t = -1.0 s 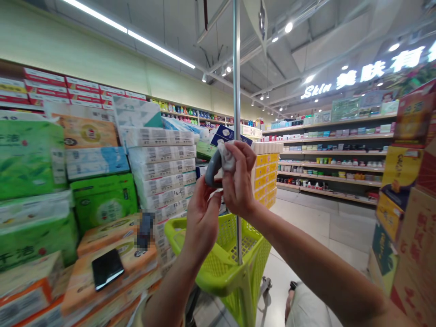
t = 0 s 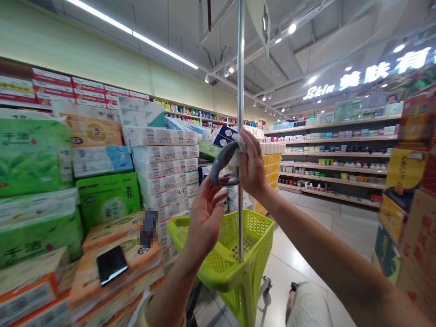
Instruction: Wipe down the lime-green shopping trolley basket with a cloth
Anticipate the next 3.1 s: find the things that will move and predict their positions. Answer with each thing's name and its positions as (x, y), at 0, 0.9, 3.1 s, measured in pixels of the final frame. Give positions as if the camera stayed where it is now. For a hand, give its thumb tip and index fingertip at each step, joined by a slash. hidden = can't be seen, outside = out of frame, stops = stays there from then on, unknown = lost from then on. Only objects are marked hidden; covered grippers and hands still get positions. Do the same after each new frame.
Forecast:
lime-green shopping trolley: (230, 242) (227, 246) (225, 252)
small white cloth: (238, 145) (236, 238) (212, 271)
left hand: (225, 204)/(219, 174) (217, 202)/(207, 176) unknown
right hand: (244, 155)/(237, 134) (235, 229)/(226, 233) (215, 283)/(210, 264)

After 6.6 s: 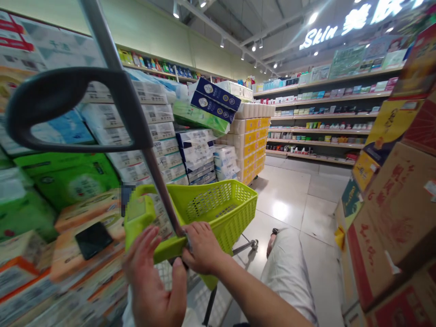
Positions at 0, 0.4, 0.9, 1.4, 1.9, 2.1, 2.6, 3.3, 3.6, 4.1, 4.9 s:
lime-green shopping trolley: (206, 213) (204, 217) (204, 219) (209, 216) (217, 214) (220, 214) (225, 215) stops
small white cloth: (187, 239) (186, 240) (182, 248) (184, 238) (201, 226) (195, 235) (198, 233) (222, 225) (216, 231) (222, 234) (223, 241)
left hand: (181, 252)/(153, 232) (180, 248)/(165, 221) (172, 256)/(159, 226) (176, 246)/(168, 215) (183, 245)/(176, 213) (183, 244)/(175, 214) (184, 241)/(173, 213) (203, 251)/(209, 225) (204, 248)/(209, 228) stops
right hand: (183, 251)/(180, 233) (181, 264)/(179, 236) (190, 253)/(178, 245) (184, 241)/(180, 231) (204, 233)/(197, 221) (200, 243)/(191, 231) (202, 241)/(196, 230) (222, 233)/(218, 223) (219, 238)/(213, 225) (224, 246)/(217, 240) (225, 246)/(218, 237)

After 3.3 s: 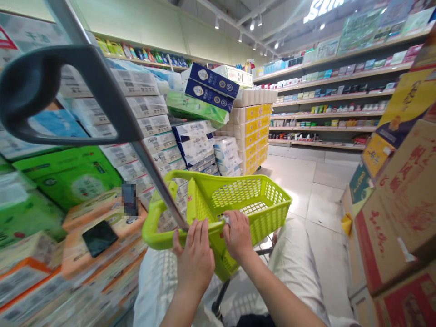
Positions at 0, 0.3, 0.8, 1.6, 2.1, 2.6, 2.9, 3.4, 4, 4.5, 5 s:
lime-green shopping trolley: (226, 207) (226, 206) (226, 206) (225, 207) (226, 206) (226, 207) (229, 204) (231, 202) (232, 199) (239, 200) (249, 205)
small white cloth: (224, 219) (218, 225) (224, 228) (225, 235) (241, 225) (232, 221) (223, 224) (232, 216) (231, 216) (236, 215) (243, 216)
left hand: (205, 245)/(210, 220) (206, 242)/(211, 223) (206, 244)/(210, 224) (206, 245)/(211, 224) (207, 247)/(212, 223) (208, 245)/(212, 223) (211, 241)/(216, 220) (215, 235)/(220, 214) (215, 232)/(220, 212) (218, 228)/(225, 211) (219, 228)/(227, 210)
right hand: (225, 226)/(220, 217) (221, 232)/(215, 219) (227, 240)/(219, 234) (228, 239)/(220, 231) (242, 231)/(237, 220) (231, 229)/(226, 219) (226, 230)/(219, 220) (237, 223)/(230, 212) (234, 224)/(226, 211) (239, 222)/(233, 210) (250, 225)/(241, 211)

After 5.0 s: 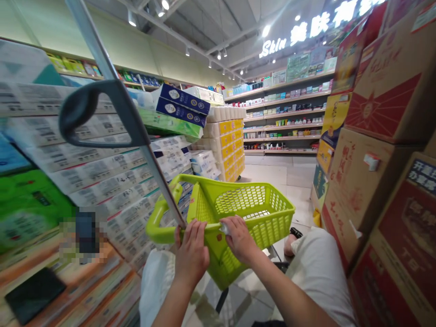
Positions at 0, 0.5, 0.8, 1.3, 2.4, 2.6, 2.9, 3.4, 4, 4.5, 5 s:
small white cloth: (223, 228) (215, 231) (234, 226) (233, 224) (217, 232) (231, 228) (223, 232) (231, 230) (241, 226) stops
left hand: (199, 246)/(207, 225) (199, 247)/(206, 226) (199, 246)/(205, 226) (200, 246)/(205, 226) (200, 246)/(206, 227) (201, 247)/(206, 225) (216, 239)/(221, 219) (215, 241)/(220, 226) (212, 242)/(218, 226) (209, 242)/(215, 226) (208, 243)/(214, 226)
right hand: (232, 236)/(222, 223) (221, 238)/(213, 225) (234, 232)/(228, 222) (234, 231)/(228, 222) (222, 237)/(214, 226) (231, 234)/(224, 222) (226, 235)/(218, 225) (235, 233)/(227, 224) (241, 230)/(234, 221) stops

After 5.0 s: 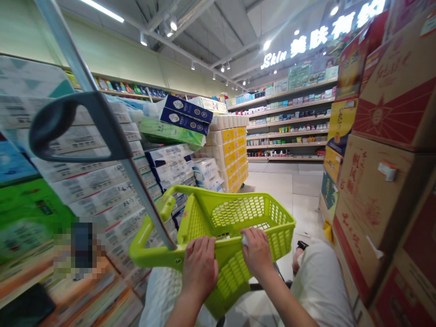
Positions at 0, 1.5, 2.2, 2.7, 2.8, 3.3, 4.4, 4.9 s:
lime-green shopping trolley: (223, 226) (221, 227) (222, 225) (221, 226) (221, 226) (221, 227) (218, 227) (214, 229)
small white cloth: (245, 240) (244, 238) (221, 245) (220, 245) (220, 245) (229, 244) (239, 241) (243, 242)
right hand: (246, 244)/(237, 235) (245, 243)/(236, 234) (228, 249)/(219, 238) (228, 248)/(218, 239) (225, 250)/(216, 240) (234, 249)/(225, 237) (242, 246)/(235, 236) (248, 246)/(241, 235)

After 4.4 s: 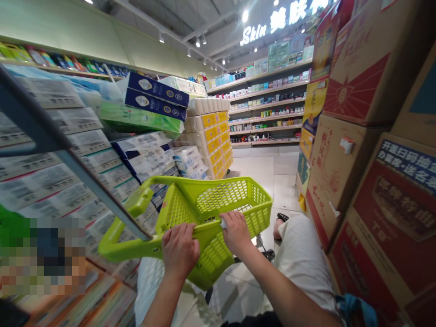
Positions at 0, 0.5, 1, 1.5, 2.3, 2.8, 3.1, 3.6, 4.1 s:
small white cloth: (223, 223) (227, 223) (223, 221) (239, 216) (216, 226) (220, 224) (232, 217) (231, 218) (236, 218)
left hand: (191, 238)/(196, 227) (188, 238)/(194, 227) (187, 236)/(191, 222) (212, 240)/(216, 218) (208, 240)/(209, 220) (204, 239)/(208, 221) (205, 237)/(209, 221) (203, 234)/(207, 218) (202, 242)/(206, 221)
right hand: (226, 227)/(219, 219) (232, 226)/(225, 217) (226, 224)/(220, 216) (238, 218)/(233, 212) (220, 227)/(213, 219) (224, 227)/(216, 218) (234, 222)/(226, 213) (232, 220)/(225, 212) (236, 222)/(230, 214)

